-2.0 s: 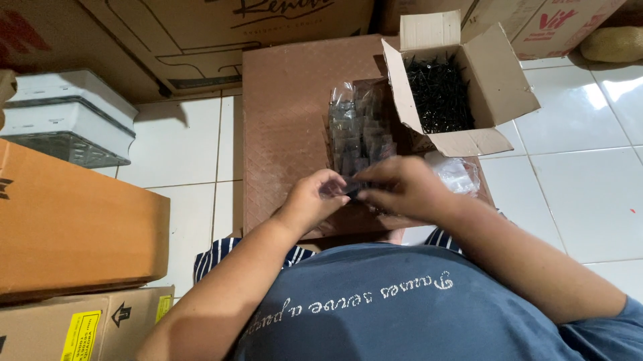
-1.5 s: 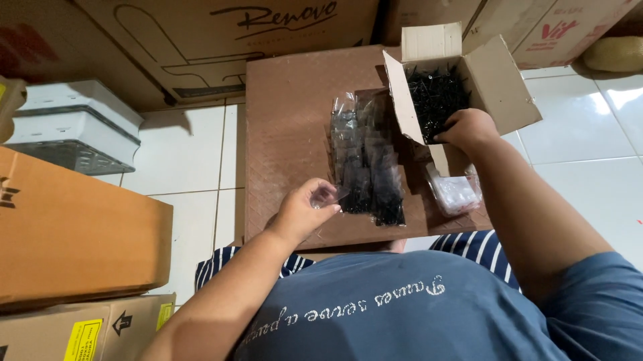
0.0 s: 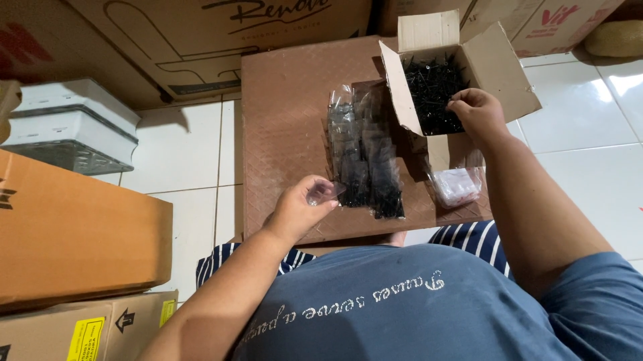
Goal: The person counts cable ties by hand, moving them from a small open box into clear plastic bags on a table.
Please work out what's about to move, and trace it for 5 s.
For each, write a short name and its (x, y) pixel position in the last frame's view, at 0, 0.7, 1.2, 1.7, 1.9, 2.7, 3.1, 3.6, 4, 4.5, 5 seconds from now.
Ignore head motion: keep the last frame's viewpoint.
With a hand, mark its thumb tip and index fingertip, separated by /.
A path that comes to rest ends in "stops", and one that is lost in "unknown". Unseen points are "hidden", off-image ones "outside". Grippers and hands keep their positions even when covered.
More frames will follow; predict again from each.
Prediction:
small clear plastic bag: (325, 193) (336, 198) (338, 198) (335, 198) (336, 200) (333, 199) (332, 200) (334, 200) (334, 193) (334, 173) (343, 179)
few black cable ties: (449, 104) (358, 180) (354, 188) (367, 163) (356, 182) (361, 163) (361, 173) (341, 201) (348, 189) (376, 154) (358, 167)
left hand: (336, 207)/(333, 188) (341, 219)/(340, 192) (348, 223)/(349, 189) (344, 223)/(348, 191) (347, 221)/(352, 190) (343, 224)/(350, 194) (340, 228)/(350, 188) (346, 227)/(361, 186) (332, 201)/(343, 177) (320, 175)/(322, 169) (330, 179)/(335, 175)
right hand: (452, 105)/(452, 102) (368, 180)/(368, 171) (361, 189)/(359, 182) (370, 166)/(370, 149) (359, 183)/(361, 165) (368, 162)/(378, 152) (361, 173)/(373, 163) (345, 198)/(350, 191) (359, 183)/(362, 176) (385, 153)/(397, 145) (364, 166)/(377, 157)

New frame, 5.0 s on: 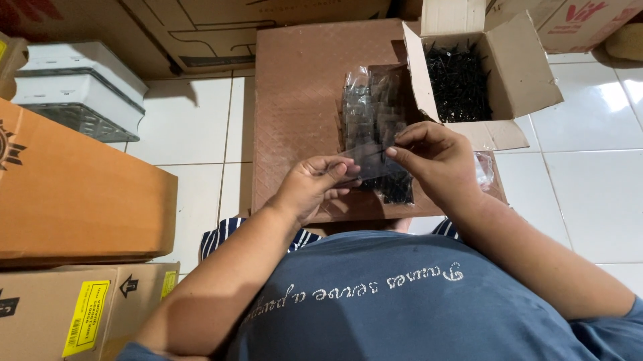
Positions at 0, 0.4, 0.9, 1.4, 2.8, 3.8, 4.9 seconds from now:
small clear plastic bag: (360, 164) (358, 167) (353, 160) (359, 168) (364, 163) (362, 157) (345, 150)
few black cable ties: (378, 152) (382, 147) (400, 146) (372, 163) (364, 177) (360, 168) hidden
left hand: (347, 164)/(352, 160) (341, 162)/(351, 160) (334, 158)/(344, 156) (343, 162)/(354, 159) (349, 166)/(354, 145) (343, 165)/(347, 149) (324, 148)/(326, 143)
right hand: (384, 152)/(398, 143) (391, 146)/(404, 138) (410, 144)/(425, 138) (380, 162)/(389, 151) (367, 180)/(369, 174) (375, 170)/(371, 162) (458, 96)/(468, 65)

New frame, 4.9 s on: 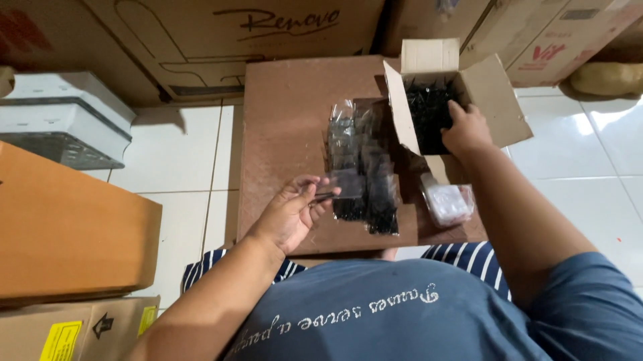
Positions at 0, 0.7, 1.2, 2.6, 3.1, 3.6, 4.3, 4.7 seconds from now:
small clear plastic bag: (336, 187) (332, 185) (334, 185) (333, 175) (329, 172) (331, 173) (337, 177) (344, 184)
few black cable ties: hidden (454, 121) (449, 117) (401, 147) (368, 170) (364, 169) (354, 180) (351, 187)
left hand: (315, 184)/(316, 179) (313, 184)/(315, 179) (312, 185)/(315, 180) (310, 174)/(312, 167) (310, 173)/(311, 166) (311, 173)/(313, 166) (315, 176)/(319, 169) (327, 185)/(329, 174)
right hand: (442, 130)/(451, 102) (457, 121)/(455, 117) (456, 123)/(454, 111) (406, 142)/(400, 141) (375, 177)/(375, 164) (375, 176)/(376, 162) (366, 180)/(360, 172) (362, 191)/(360, 182)

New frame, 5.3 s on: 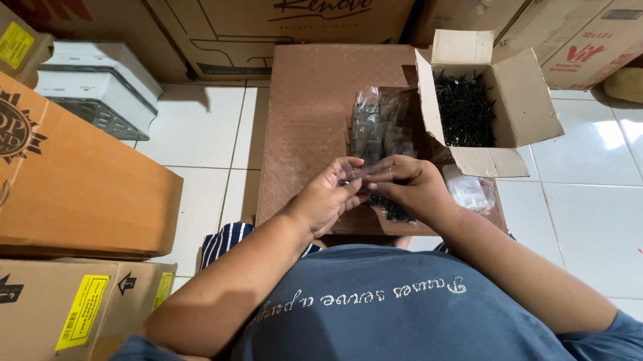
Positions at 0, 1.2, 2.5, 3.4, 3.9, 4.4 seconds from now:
few black cable ties: (368, 182) (399, 160) (385, 167) (374, 179) stops
left hand: (361, 181)/(360, 163) (337, 163)/(338, 160) (345, 166)/(348, 163) (358, 178)/(355, 162) (360, 182)/(359, 164) (349, 168)/(355, 167)
right hand: (363, 190)/(363, 178) (410, 171)/(402, 152) (391, 172)/(399, 156) (377, 181)/(384, 165) (377, 181)/(391, 166) (379, 190)/(383, 177)

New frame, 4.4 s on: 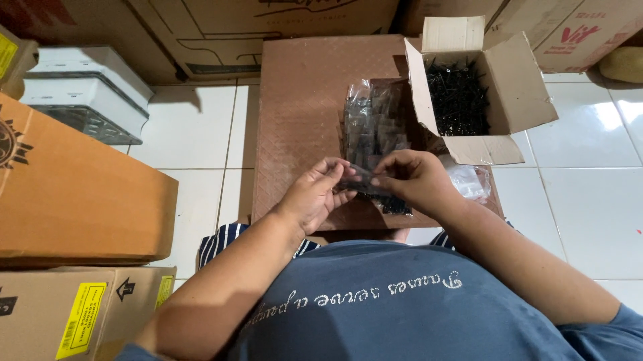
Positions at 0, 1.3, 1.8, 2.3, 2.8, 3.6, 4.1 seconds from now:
small clear plastic bag: (362, 180) (357, 170) (357, 169) (354, 166) (352, 167) (358, 169) (354, 164)
few black cable ties: hidden hidden (469, 107) (436, 144) (396, 165) (367, 173) (396, 154)
left hand: (340, 165)/(346, 164) (323, 158)/(335, 156) (321, 156)/(333, 154) (320, 161)/(329, 154) (316, 157)/(328, 154) (336, 163)/(341, 154) (328, 162)/(332, 151)
right hand: (371, 186)/(374, 174) (467, 115)/(472, 106) (475, 111)/(476, 107) (448, 142)/(450, 135) (405, 174)/(413, 162) (371, 180)/(377, 166) (406, 163)/(411, 149)

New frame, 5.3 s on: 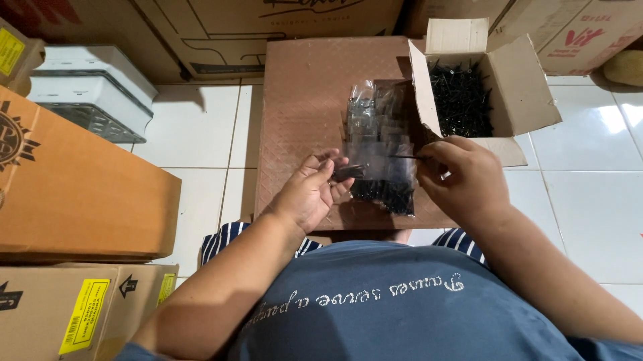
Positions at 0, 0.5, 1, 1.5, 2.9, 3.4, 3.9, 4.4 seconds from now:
few black cable ties: (406, 156) (380, 171) (373, 176) (366, 177) hidden hidden hidden hidden
left hand: (331, 162)/(335, 152) (342, 166)/(346, 157) (344, 170)/(345, 156) (349, 175)/(346, 154) (326, 159)/(336, 155) stops
right hand: (418, 168)/(419, 155) (392, 176)/(398, 165) (379, 179)/(382, 171) (380, 185)/(375, 175) (461, 128)/(474, 99) (475, 117)/(477, 108) (478, 111)/(478, 103) (480, 115)/(476, 104)

